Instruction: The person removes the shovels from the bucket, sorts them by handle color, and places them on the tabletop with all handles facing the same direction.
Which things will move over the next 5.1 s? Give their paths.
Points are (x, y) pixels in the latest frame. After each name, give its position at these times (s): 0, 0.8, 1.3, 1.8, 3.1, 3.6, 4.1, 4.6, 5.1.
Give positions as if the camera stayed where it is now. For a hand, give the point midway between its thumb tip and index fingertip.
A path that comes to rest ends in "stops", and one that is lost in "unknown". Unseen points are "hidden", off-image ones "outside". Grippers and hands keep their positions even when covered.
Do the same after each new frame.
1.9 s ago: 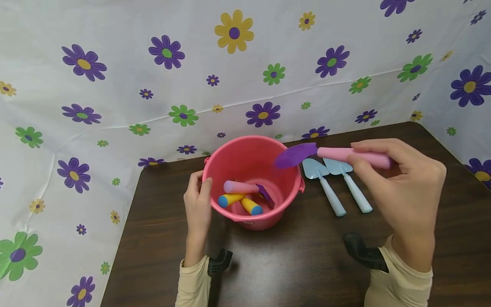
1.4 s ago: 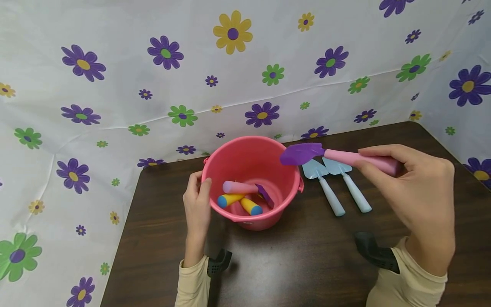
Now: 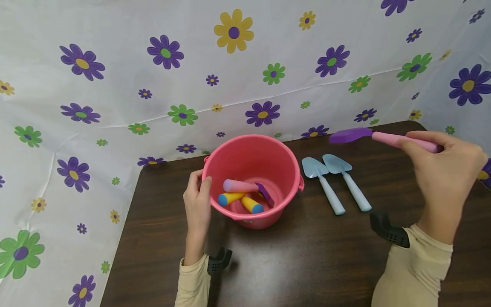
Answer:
purple shovel with pink handle: (381, 137) (393, 141) (389, 150) (386, 150) hidden hidden (371, 178) stops
right hand: (414, 134) (428, 139) (415, 146) (412, 146) unknown

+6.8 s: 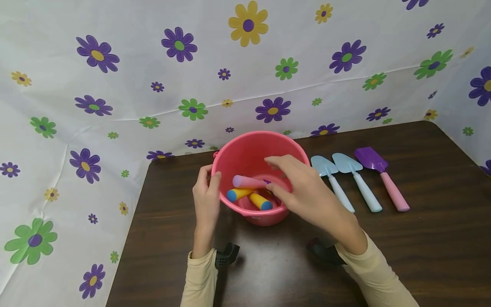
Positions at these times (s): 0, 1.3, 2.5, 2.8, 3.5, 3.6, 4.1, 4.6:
purple shovel with pink handle: (259, 183) (238, 181) hidden hidden (276, 183) (277, 183) (275, 180) (282, 176)
right hand: (265, 178) (235, 191) (251, 187) (266, 186) (280, 183) stops

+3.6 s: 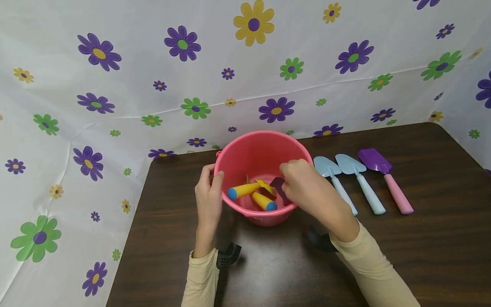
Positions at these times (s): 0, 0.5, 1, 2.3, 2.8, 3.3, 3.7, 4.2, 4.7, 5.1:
purple shovel with pink handle: (279, 184) (278, 181) (285, 177) (316, 165) (331, 161) (352, 153) (364, 150) (372, 149) (381, 150) (387, 150)
right hand: (284, 184) (283, 184) (284, 182) (325, 177) (348, 173) (373, 166) (388, 158) (395, 156) (401, 157) (407, 153)

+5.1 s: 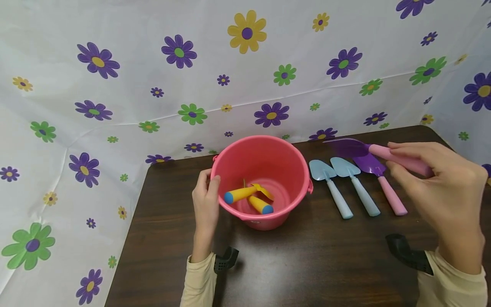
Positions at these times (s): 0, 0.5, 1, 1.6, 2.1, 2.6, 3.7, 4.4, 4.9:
purple shovel with pink handle: (377, 150) (396, 149) (403, 149) (415, 147) (414, 151) (414, 156) (424, 162) (421, 172) (412, 178)
right hand: (396, 153) (421, 147) (424, 150) (434, 149) (434, 152) (433, 156) (444, 167) (442, 180) (429, 185)

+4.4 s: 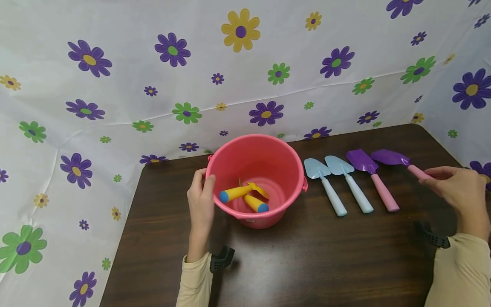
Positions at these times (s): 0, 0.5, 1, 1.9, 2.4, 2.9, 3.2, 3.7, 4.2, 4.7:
purple shovel with pink handle: (412, 169) (404, 175) stops
yellow shovel with blue tip: (245, 189) (245, 189) (245, 189) (245, 189) (245, 189) (245, 189) (245, 189) (245, 189) (245, 189) (236, 192)
right hand: (433, 177) (421, 182) (425, 175) (394, 148) (315, 156) (260, 178) (244, 189) (234, 193) (232, 194) (231, 201)

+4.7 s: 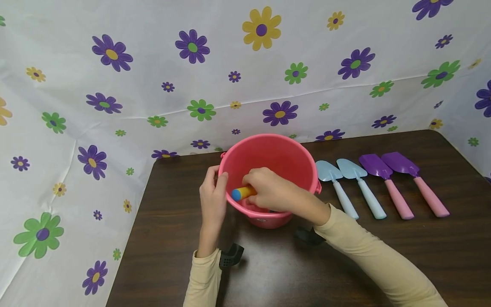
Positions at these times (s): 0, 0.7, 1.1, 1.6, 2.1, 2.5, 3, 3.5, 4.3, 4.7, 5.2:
yellow shovel with blue tip: (249, 191) (243, 193) (244, 184) (256, 187) (268, 190) (272, 191) (275, 188) (281, 175) (313, 163) (337, 152) (341, 147)
pink plastic bucket: (269, 181) (269, 180) (268, 181) (268, 180) (268, 181) (268, 181) (268, 181) (269, 180) (269, 181) (268, 180) (256, 180)
left hand: (226, 171) (226, 171) (226, 170) (226, 170) (225, 170) (226, 170) (226, 170) (226, 170) (225, 170) (223, 171) (212, 171)
right hand: (243, 199) (244, 200) (248, 192) (256, 189) (267, 185) (272, 188) (275, 190) (279, 178) (326, 168) (356, 159) (357, 153)

